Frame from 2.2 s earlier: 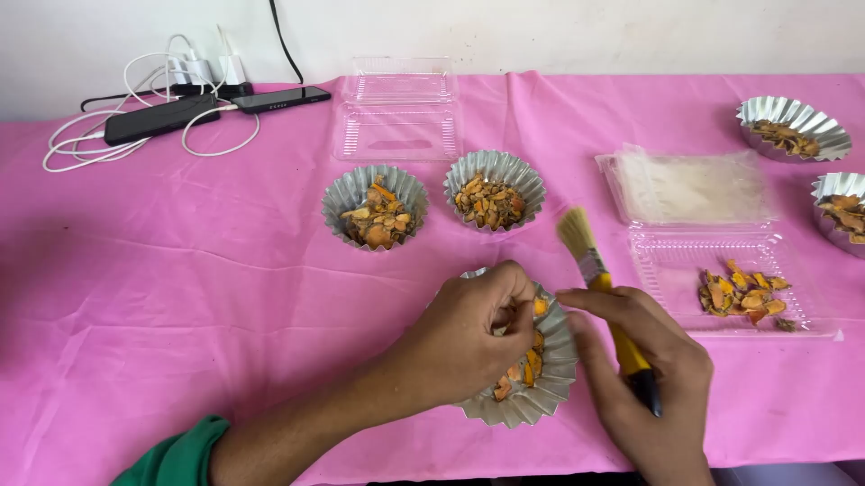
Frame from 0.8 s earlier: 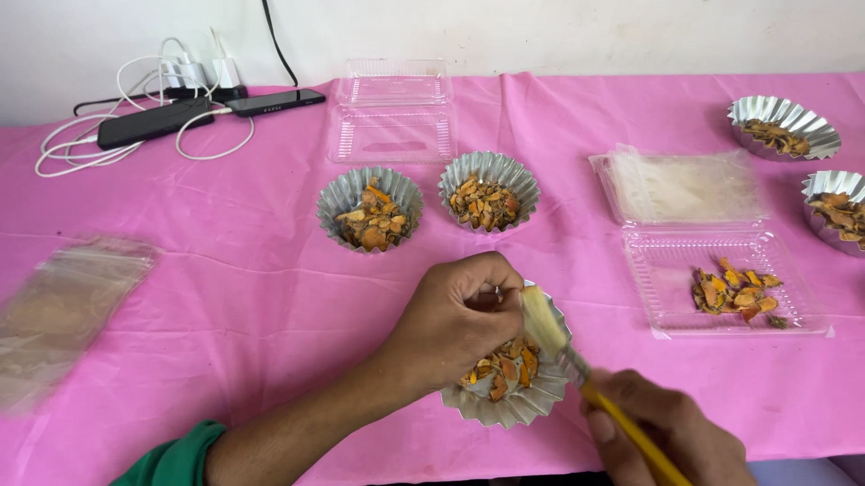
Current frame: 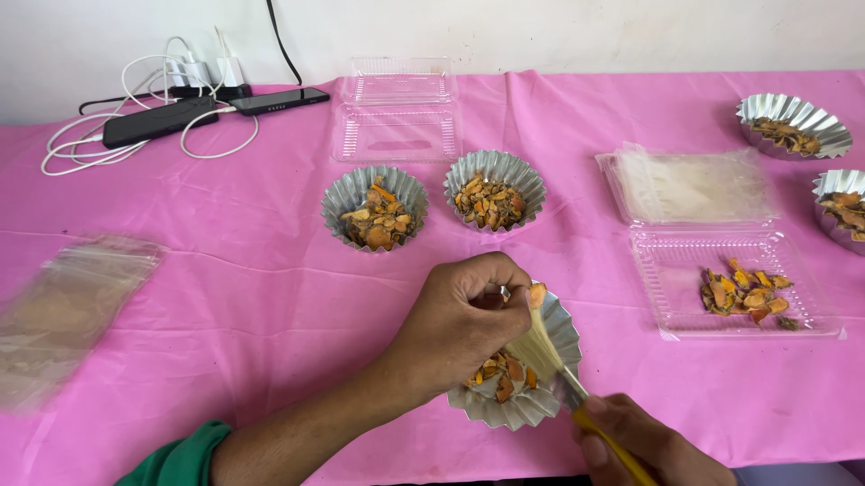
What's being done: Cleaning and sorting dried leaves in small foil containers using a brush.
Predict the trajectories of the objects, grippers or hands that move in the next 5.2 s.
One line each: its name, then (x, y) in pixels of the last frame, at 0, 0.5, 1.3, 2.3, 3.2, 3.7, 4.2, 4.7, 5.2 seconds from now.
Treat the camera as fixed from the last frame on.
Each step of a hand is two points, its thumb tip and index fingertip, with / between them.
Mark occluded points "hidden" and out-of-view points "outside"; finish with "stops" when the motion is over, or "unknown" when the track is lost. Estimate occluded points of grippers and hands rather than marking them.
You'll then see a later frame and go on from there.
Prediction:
yellow-handled paintbrush: (584, 416) (644, 398) (610, 332) outside (595, 320) (638, 327) (651, 411) (616, 381) (579, 395)
dried orange slice: (537, 294) (541, 299) (561, 333) hidden hidden hidden hidden hidden hidden
curved dried orange slice: hidden hidden hidden hidden (555, 318) (535, 300) (533, 292) stops
left hand: (524, 308)/(519, 317) (531, 314)/(528, 324) (542, 360)/(536, 354) (472, 385)/(504, 390) (543, 321)/(536, 341) (523, 333)/(514, 327) (525, 328)/(512, 317) (522, 327)/(516, 316) (518, 325)/(514, 318)
right hand: (589, 430)/(582, 443) (647, 431)/(645, 376) (583, 343)/(573, 319) (820, 272)/(835, 286) (558, 327)/(551, 332) (618, 322)/(606, 290) (625, 424)/(602, 377) (622, 434)/(596, 388) (559, 410)/(601, 446)

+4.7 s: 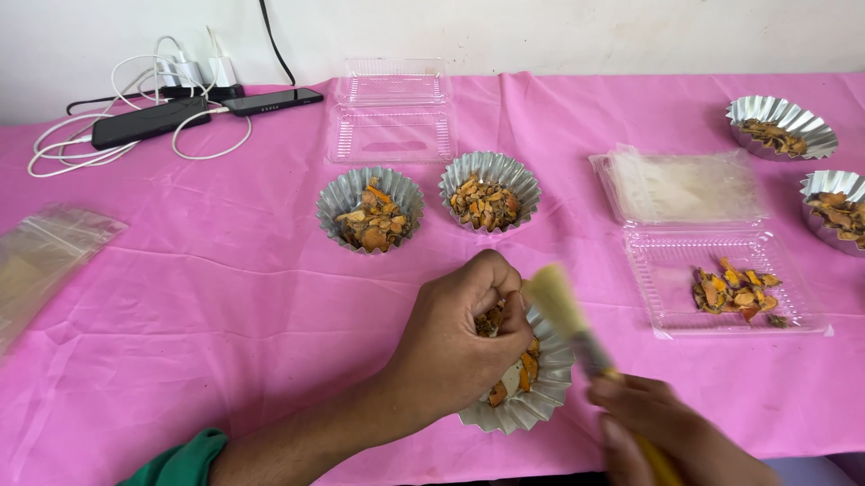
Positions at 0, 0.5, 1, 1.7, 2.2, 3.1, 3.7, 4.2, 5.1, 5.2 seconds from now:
yellow-handled paintbrush: (611, 382) (574, 396) (581, 390) (617, 328) (597, 336) (641, 400) (647, 419) (606, 403) (755, 287) (839, 276)
curved dried orange slice: (526, 290) (525, 290) (529, 292) (567, 327) (550, 334) (543, 313) (543, 310) (602, 296) (697, 273) (772, 258)
left hand: (517, 329)/(512, 319) (514, 327)/(510, 320) (517, 333)/(511, 320) (535, 330)/(532, 345) (540, 334)/(543, 348) (532, 339)/(527, 337) (526, 347)/(526, 336) (517, 342)/(515, 330) (512, 308)/(485, 321) (454, 335)/(467, 354)
right hand: (617, 434)/(591, 389) (555, 411)/(596, 446) (581, 412)/(566, 407) (577, 337)/(581, 327) (557, 351)/(563, 338) (648, 426)/(615, 428) (660, 415)/(635, 438) (613, 435)/(615, 393) (701, 282)/(708, 277) (775, 262)/(786, 263)

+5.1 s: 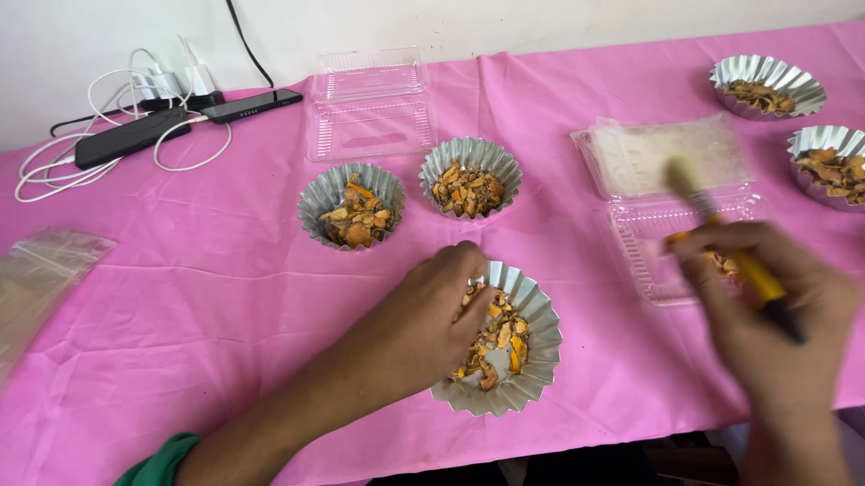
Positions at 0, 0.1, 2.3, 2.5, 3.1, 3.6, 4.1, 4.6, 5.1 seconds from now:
yellow-handled paintbrush: (733, 250) (818, 232) (716, 405) (619, 328) (575, 296) (644, 312) (607, 392) (612, 386) (581, 381)
curved dried orange slice: (677, 240) (756, 220) (778, 285) stops
dried orange slice: hidden hidden hidden (524, 308) (520, 312) (510, 304) (500, 290) stops
left hand: (494, 289)/(468, 304) (440, 321)/(454, 339) (494, 333)/(473, 354) (511, 315)/(507, 342) (507, 312)/(500, 332) (499, 323)/(486, 331) (488, 312)/(478, 321) (491, 311)/(481, 321) (492, 320)/(480, 325)
right hand: (680, 249)/(685, 244) (755, 223)/(766, 224) (775, 456)/(725, 448) (589, 333)/(564, 317) (529, 313)/(521, 313) (619, 312)/(609, 292) (629, 427)/(591, 383) (614, 415)/(588, 374) (597, 422)/(573, 399)

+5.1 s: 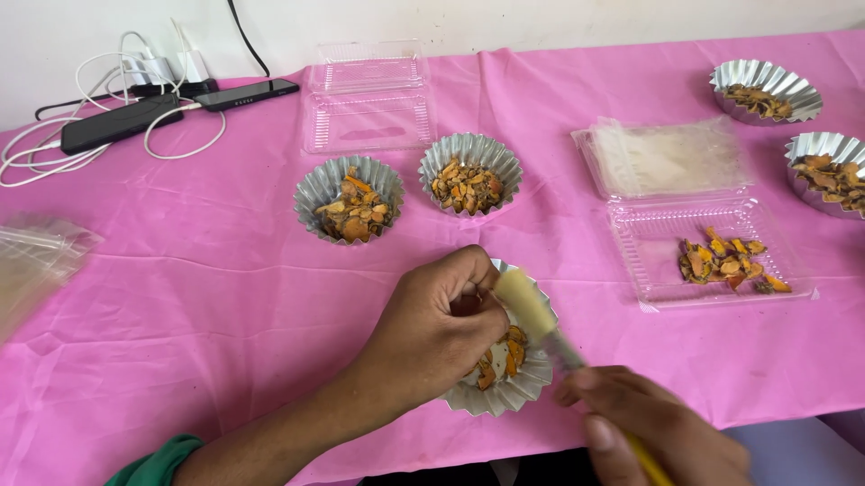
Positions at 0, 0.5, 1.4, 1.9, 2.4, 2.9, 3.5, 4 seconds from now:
yellow-handled paintbrush: (581, 378) (571, 389) (585, 338) (577, 338) (572, 337) (599, 394) (613, 399) (574, 381)
dried orange slice: (497, 289) (507, 287) (535, 328) (528, 320) (525, 321) (510, 304) (514, 304) (502, 291)
left hand: (493, 315)/(481, 320) (491, 322)/(478, 321) (511, 315)/(510, 336) (517, 323)/(512, 341) (514, 332)/(504, 340) (506, 335)/(488, 329) (504, 335)/(498, 331) (496, 328)/(483, 325)
right hand: (597, 419)/(573, 396) (589, 416)/(563, 397) (549, 349)/(554, 334) (540, 341)/(553, 339) (535, 343)/(548, 335) (619, 430)/(606, 378) (625, 437)/(604, 384) (588, 413)/(571, 394)

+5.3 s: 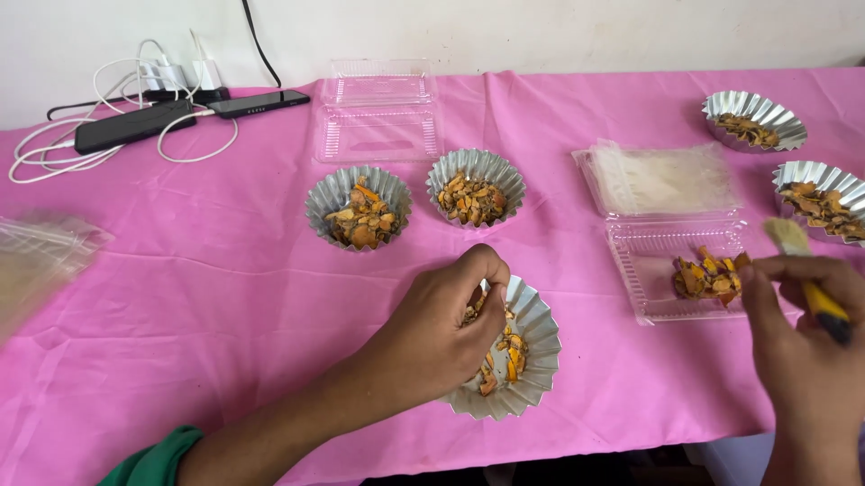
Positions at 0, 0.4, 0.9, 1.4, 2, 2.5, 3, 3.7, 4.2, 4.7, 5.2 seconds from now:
yellow-handled paintbrush: (810, 281) (740, 340) (643, 352) (644, 357) (576, 336) (574, 333) (566, 327) (579, 378) (593, 384) (581, 380) (589, 322)
dried orange slice: hidden hidden hidden hidden (535, 339) (531, 341) (524, 341) (505, 288) (507, 292) (504, 289) (518, 314)
left hand: (501, 296)/(495, 304) (420, 347)/(440, 353) (422, 370)/(439, 377) (454, 347)/(460, 359) (529, 349)/(510, 365) (522, 345)/(511, 362) (514, 356)/(508, 356) (490, 305)/(496, 310) (492, 308)/(496, 313) (492, 309)/(487, 317) (510, 328)/(501, 334)
right hand: (741, 268)/(753, 274) (709, 321)/(694, 333) (625, 352)/(606, 358) (620, 358)/(607, 366) (539, 347)/(529, 344) (533, 349)/(531, 349) (535, 346)/(526, 339) (623, 396)/(574, 357) (615, 420)/(574, 371) (627, 426)/(580, 366) (542, 335)/(547, 301)

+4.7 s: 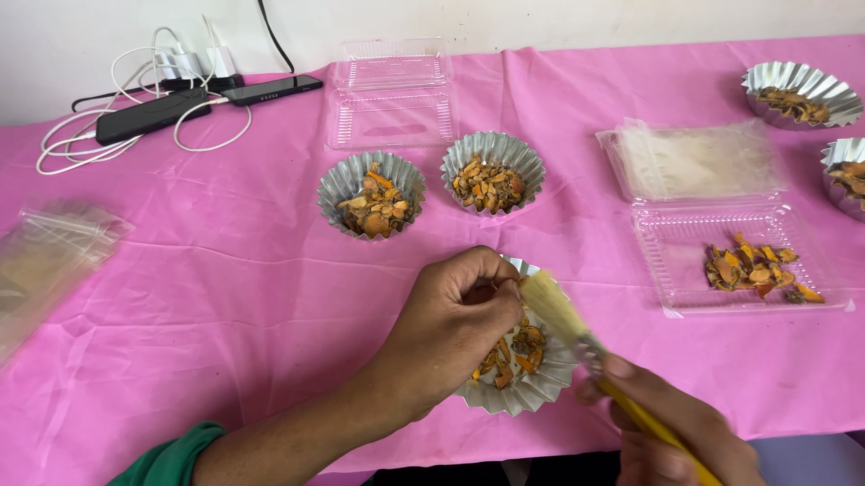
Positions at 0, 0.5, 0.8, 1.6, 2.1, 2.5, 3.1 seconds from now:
yellow-handled paintbrush: (605, 381) (615, 319) (608, 334) (606, 357) (639, 424) (641, 403) (647, 356)
dried orange slice: (523, 283) (538, 309) (553, 330) (547, 337) (540, 316) (533, 311) (532, 304)
left hand: (510, 304)/(504, 313) (529, 325)/(520, 332) (543, 340)/(529, 352) (541, 337)/(537, 346) (528, 323)/(524, 335) (519, 332)/(512, 330) (520, 322)/(514, 327)
right hand: (656, 432)/(604, 365) (564, 332)/(570, 297) (555, 339)/(561, 322) (579, 380)/(579, 361) (646, 420)/(637, 443) unknown

